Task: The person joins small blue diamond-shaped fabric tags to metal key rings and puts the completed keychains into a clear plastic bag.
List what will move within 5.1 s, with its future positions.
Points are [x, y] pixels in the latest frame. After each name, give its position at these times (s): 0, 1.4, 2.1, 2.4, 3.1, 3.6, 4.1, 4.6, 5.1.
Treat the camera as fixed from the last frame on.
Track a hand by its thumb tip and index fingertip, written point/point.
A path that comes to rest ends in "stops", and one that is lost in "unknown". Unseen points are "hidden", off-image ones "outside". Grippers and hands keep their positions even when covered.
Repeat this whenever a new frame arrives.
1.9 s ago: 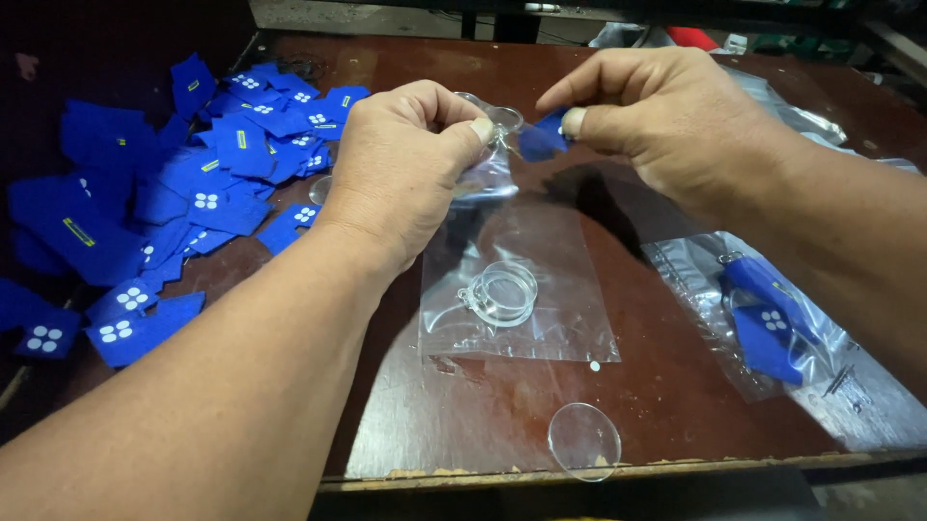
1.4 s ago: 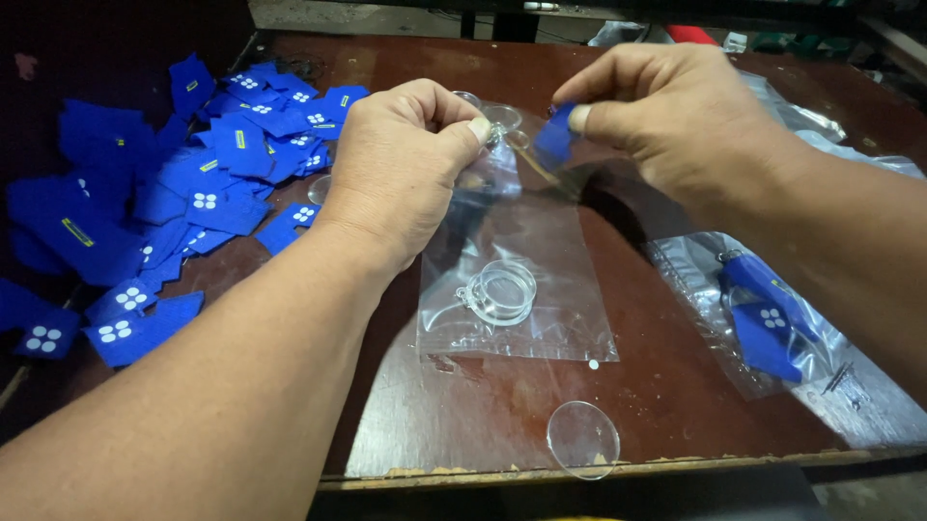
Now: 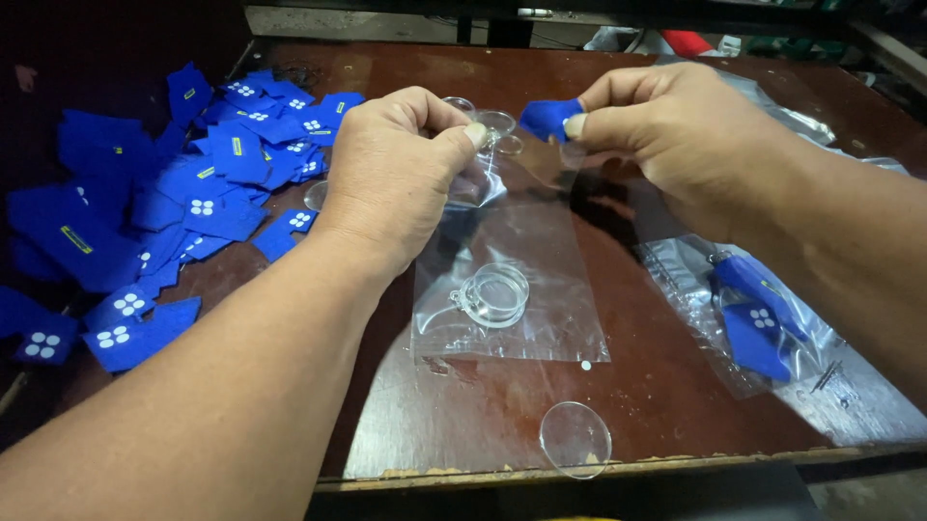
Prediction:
small blue fabric tag with white dots: [550, 120] [549, 105] [551, 83] [538, 103] [572, 75] [558, 113] [577, 126] [571, 134] [592, 120]
right hand: [561, 132]/[569, 136] [566, 117]/[563, 136] [542, 120]/[567, 124] [546, 126]/[574, 134] [580, 90]/[587, 103] [573, 111]/[568, 121] [589, 125]/[593, 133] [579, 140]/[578, 144] [600, 128]/[621, 129]

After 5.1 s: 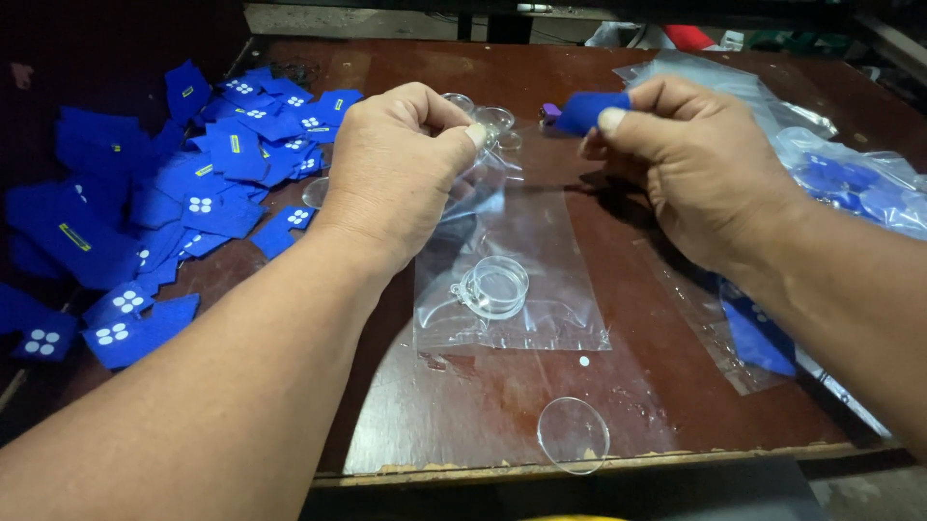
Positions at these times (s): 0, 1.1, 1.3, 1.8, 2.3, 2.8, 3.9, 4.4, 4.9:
small blue fabric tag with white dots: [591, 113] [541, 121] [541, 120] [557, 95] [558, 92] [563, 93] [539, 124] [549, 109] [559, 100]
right hand: [599, 121]/[620, 122] [554, 136]/[550, 143] [549, 140]/[560, 149] [560, 111]/[573, 113] [560, 107]/[571, 111] [565, 110]/[575, 117] [544, 141]/[559, 140] [555, 123]/[569, 127] [561, 121]/[579, 122]

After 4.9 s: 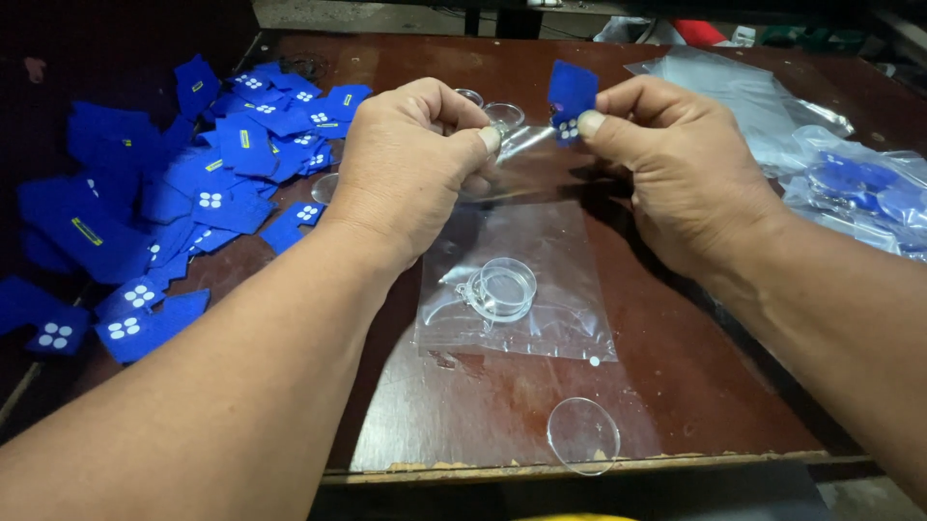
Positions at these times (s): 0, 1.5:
small blue fabric tag with white dots: [572, 98] [565, 118]
clear plastic bag containing clear discs and key rings: [514, 246] [511, 179]
left hand: [490, 141]/[486, 138] [465, 47]/[470, 111]
right hand: [573, 119]/[592, 121] [576, 67]/[560, 59]

